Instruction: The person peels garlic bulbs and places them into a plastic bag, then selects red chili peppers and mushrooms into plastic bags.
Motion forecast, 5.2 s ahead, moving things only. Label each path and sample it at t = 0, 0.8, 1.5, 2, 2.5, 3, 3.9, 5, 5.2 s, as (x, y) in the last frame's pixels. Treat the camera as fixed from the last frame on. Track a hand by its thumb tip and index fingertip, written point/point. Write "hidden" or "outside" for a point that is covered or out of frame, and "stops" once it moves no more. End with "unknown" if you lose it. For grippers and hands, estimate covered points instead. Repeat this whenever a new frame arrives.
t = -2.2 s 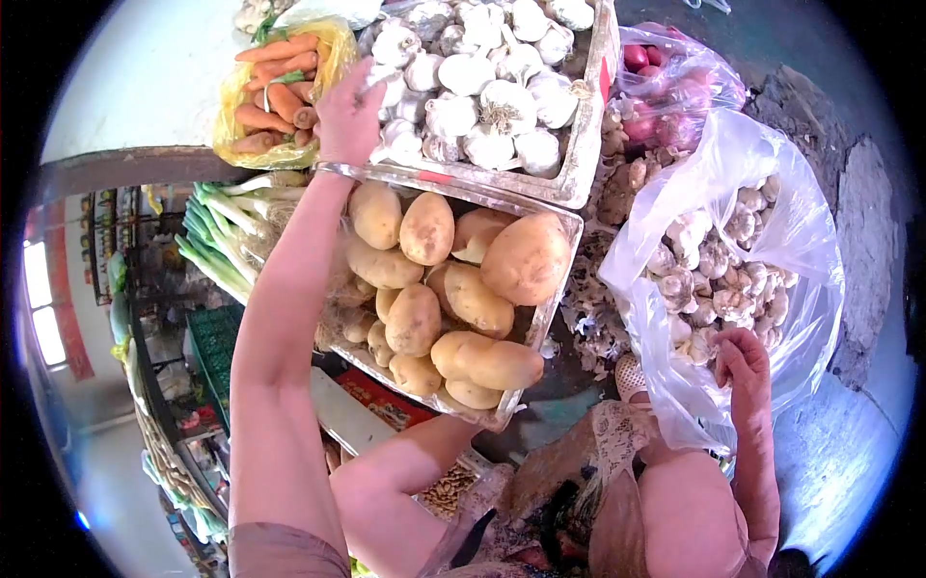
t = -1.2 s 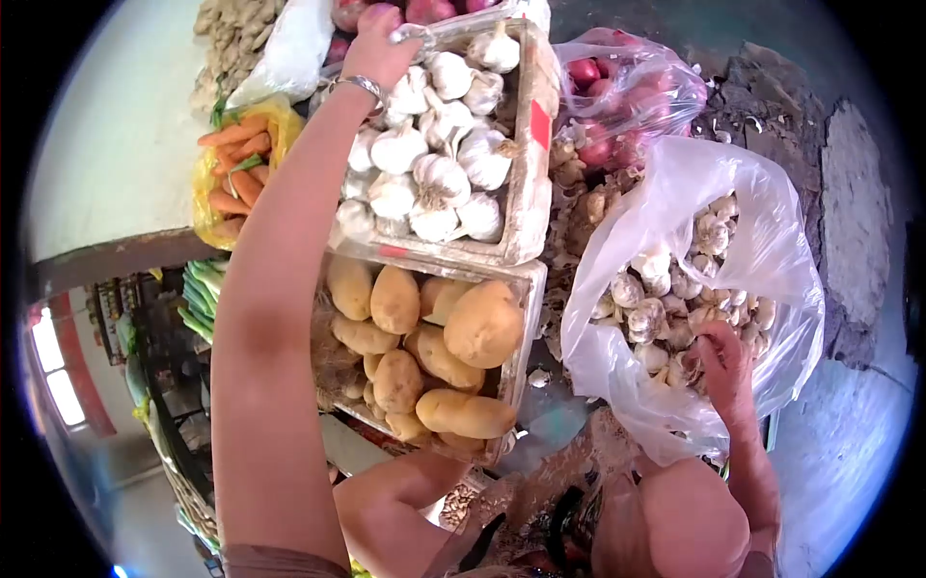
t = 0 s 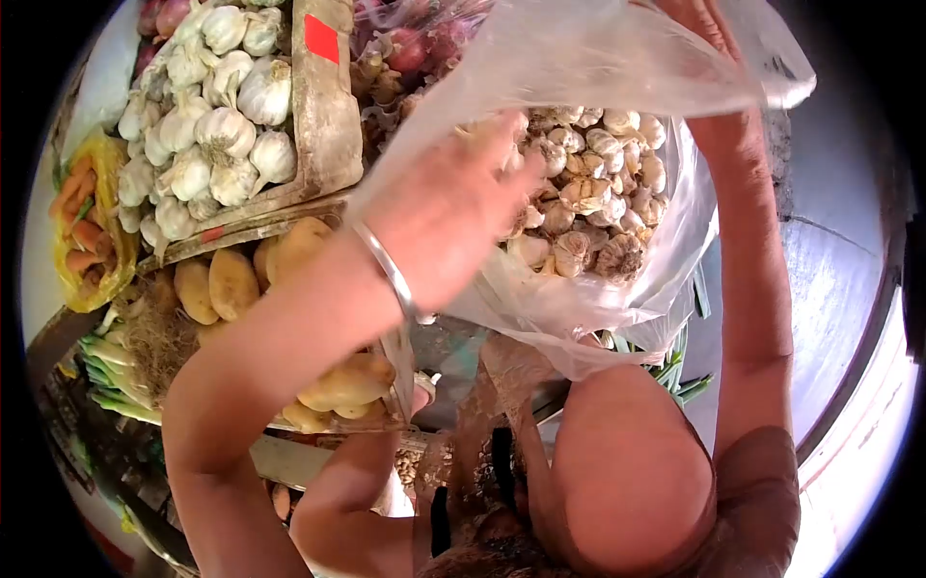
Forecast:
clear plastic bag of garlic: (579, 181) (553, 183) stops
white garlic bulb: hidden hidden (538, 100) (574, 136) (556, 276) (556, 326) (566, 368) (560, 353) (553, 346)
white garlic bulb: hidden hidden hidden hidden hidden (620, 119) (580, 298) (570, 292) (557, 283)
white garlic bulb: hidden hidden hidden hidden hidden hidden hidden (644, 151) (607, 195)
left hand: (494, 187)/(525, 158) (414, 176)/(469, 43) (468, 373)/(507, 302) (569, 303)/(537, 212) (587, 281)/(576, 250) (537, 265)/(572, 280) (578, 290)/(589, 255) (558, 283)/(570, 245) (549, 278)/(559, 236)
right hand: (698, 13)/outside (570, 203)/(559, 174) (524, 67)/(537, 67) (602, 99)/(589, 106) (576, 182)/(574, 183) (617, 124)/(634, 102) (619, 106)/(617, 88) (649, 163)/(647, 138) (638, 196)/(606, 164)

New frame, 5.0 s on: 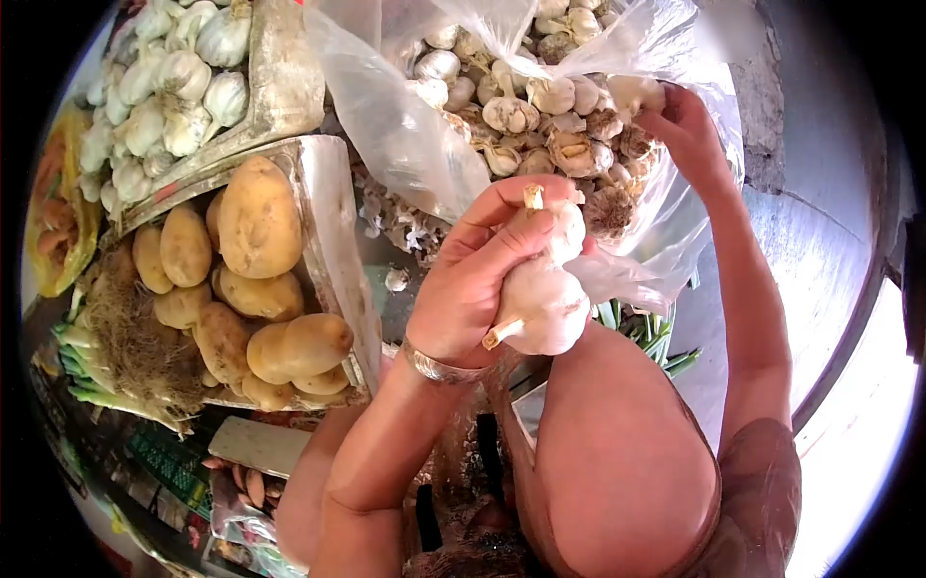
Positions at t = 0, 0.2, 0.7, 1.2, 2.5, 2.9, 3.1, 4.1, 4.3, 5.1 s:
clear plastic bag of garlic: (528, 123) (528, 123) (528, 123) (528, 123) (528, 123) (528, 123) (528, 123) (528, 123) (528, 123) (485, 90)
white garlic bulb: (544, 306) (536, 297) (535, 315) (266, 338) (67, 155) (109, 153) (109, 153) hidden hidden hidden
white garlic bulb: (556, 228) (539, 215) (496, 241) (219, 248) hidden hidden hidden hidden hidden hidden
white garlic bulb: (634, 97) (596, 124) (556, 202) (187, 119) outside outside outside outside outside hidden
left hand: (541, 213)/(554, 176) (529, 204)/(541, 164) (560, 248)/(538, 180) (177, 247)/(224, 161) unknown
right hand: (639, 109)/(636, 86) (632, 124)/(593, 95) (591, 177)/(538, 154) (201, 210)/(161, 64) (254, 132)/(221, 117) (262, 190)/(234, 181) (271, 208)/(245, 202) (632, 371)/(626, 362) (678, 355)/(660, 345) (447, 137)/(438, 114)

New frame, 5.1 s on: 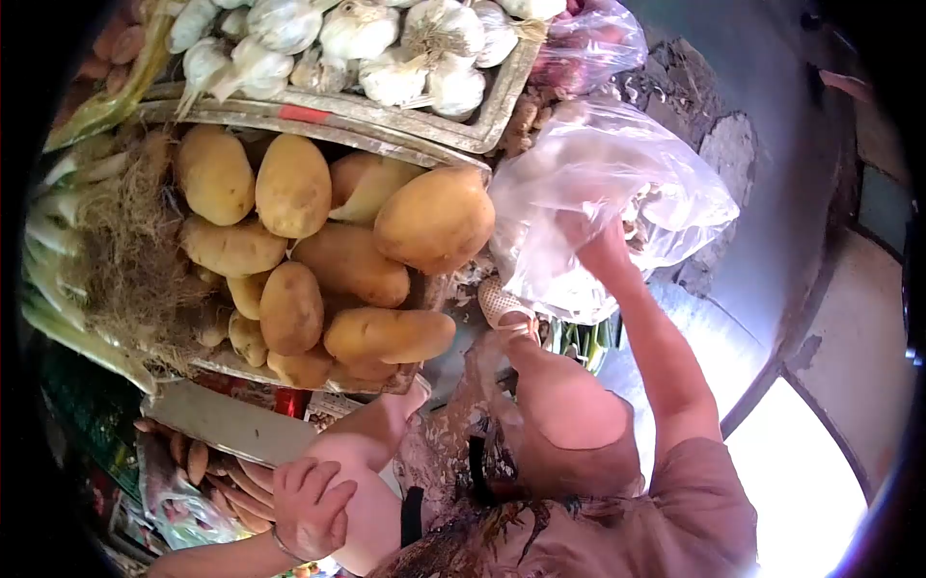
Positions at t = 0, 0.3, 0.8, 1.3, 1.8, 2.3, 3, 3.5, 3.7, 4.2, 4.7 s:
clear plastic bag of garlic: (600, 202) (608, 210) (610, 234) (665, 381) (752, 528) hidden hidden hidden hidden hidden hidden
left hand: (340, 514)/(350, 487) (359, 532)/(374, 508) (390, 553)/(398, 543) outside outside unknown
right hand: (562, 217)/(561, 197) (637, 237)/(679, 215) (586, 316)/(583, 305) (618, 532)/(638, 511) (803, 519)/(799, 511) unknown

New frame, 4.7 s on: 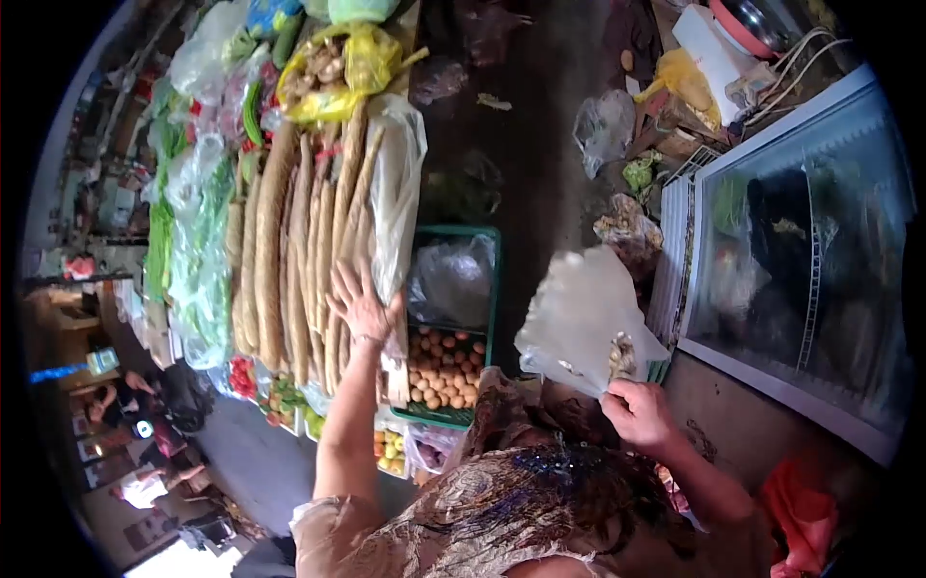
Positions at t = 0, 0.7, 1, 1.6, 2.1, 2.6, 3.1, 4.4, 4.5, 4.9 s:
clear plastic bag of garlic: (586, 321) (584, 161) (531, 93) hidden hidden hidden hidden hidden hidden hidden
left hand: (401, 294)/(361, 258) (401, 289)/(355, 254) (402, 225)/(353, 192) (396, 220)/(354, 209) (377, 206)/(351, 208) (381, 209)/(342, 192) (551, 265)/(528, 271) (399, 182)/(375, 185) (347, 166)/(320, 169) (306, 161)/(282, 181)
right hand: (603, 400)/(614, 403) (593, 202)/(605, 207) (510, 119)/(524, 122) (418, 54)/(417, 55) (462, 77)/(451, 76) (522, 64)/(518, 69) (536, 75)/(533, 82) (395, 4)/(391, 16) outside/(356, 12) (267, 43)/(260, 54)

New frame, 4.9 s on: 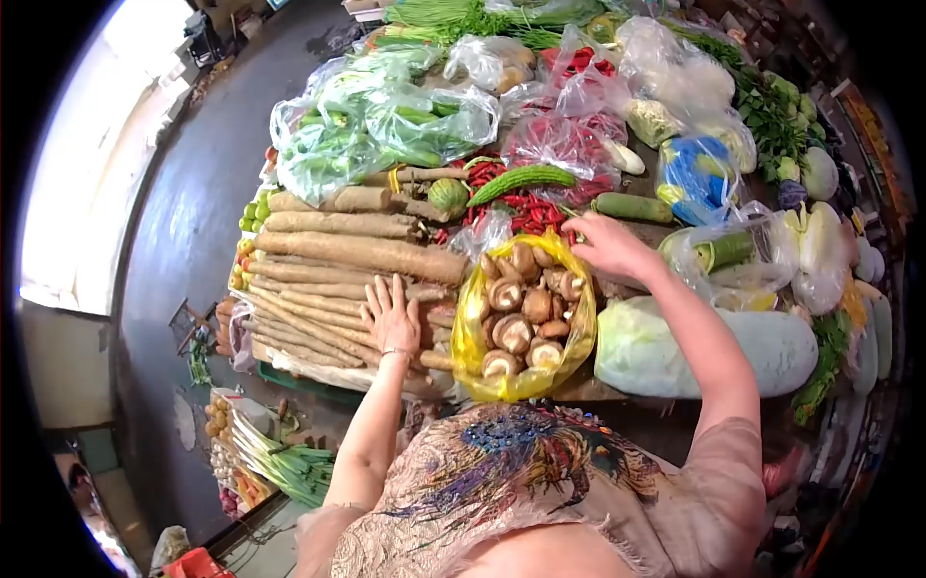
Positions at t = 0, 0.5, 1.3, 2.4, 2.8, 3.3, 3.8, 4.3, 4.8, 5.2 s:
green bitter gourd: (518, 178) (498, 191) (424, 163) (424, 147) stops
loose clear bag of red chilies: (576, 101) (576, 101) (576, 101) (584, 74) (525, 145) (475, 214) stops
clear bag of red chilies: (560, 149) (560, 149) (560, 149) (560, 149) (558, 152) (555, 157) (571, 154) (566, 227) (574, 233) (574, 232)
right hand: (576, 248)/(568, 229) (531, 180)/(525, 170) (458, 162)/(459, 139) (633, 29)/(629, 32) (523, 122)/(504, 125) (554, 181)/(553, 173) (601, 120)/(591, 116) (620, 206)/(603, 192) (674, 207)/(669, 160) (645, 213)/(636, 205)

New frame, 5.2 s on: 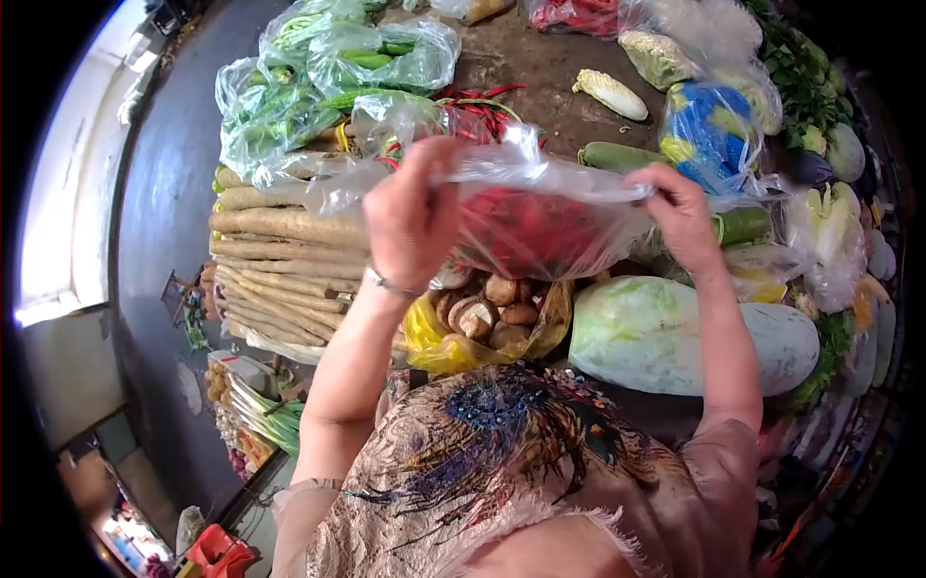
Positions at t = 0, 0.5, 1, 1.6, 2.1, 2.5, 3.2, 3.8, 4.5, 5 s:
loose clear bag of red chilies: (398, 137) (398, 137) (398, 137) (398, 137) (398, 137) (398, 137) (398, 137) (398, 137) (374, 189) (388, 208)
clear bag of red chilies: (532, 224) (545, 220) (534, 220) (538, 216) (546, 201) (558, 53) (540, 76) (533, 72) stops
left hand: (445, 181)/(454, 151) (454, 167)/(463, 161) (397, 182)/(412, 166) (489, 196)/(474, 183) (501, 173)/(498, 180) (482, 19)/(491, 28) (528, 108)/(535, 88) (466, 154)/(481, 124) (452, 289)/(448, 245) (425, 251)/(427, 233)
right hand: (639, 195)/(627, 183) (627, 193)/(605, 173) (606, 247)/(606, 180) (599, 251)/(612, 230) (617, 196)/(609, 193) (639, 63)/(631, 55) (617, 109)/(626, 85) (577, 109)/(574, 92) (422, 196)/(411, 171) (463, 197)/(431, 160)

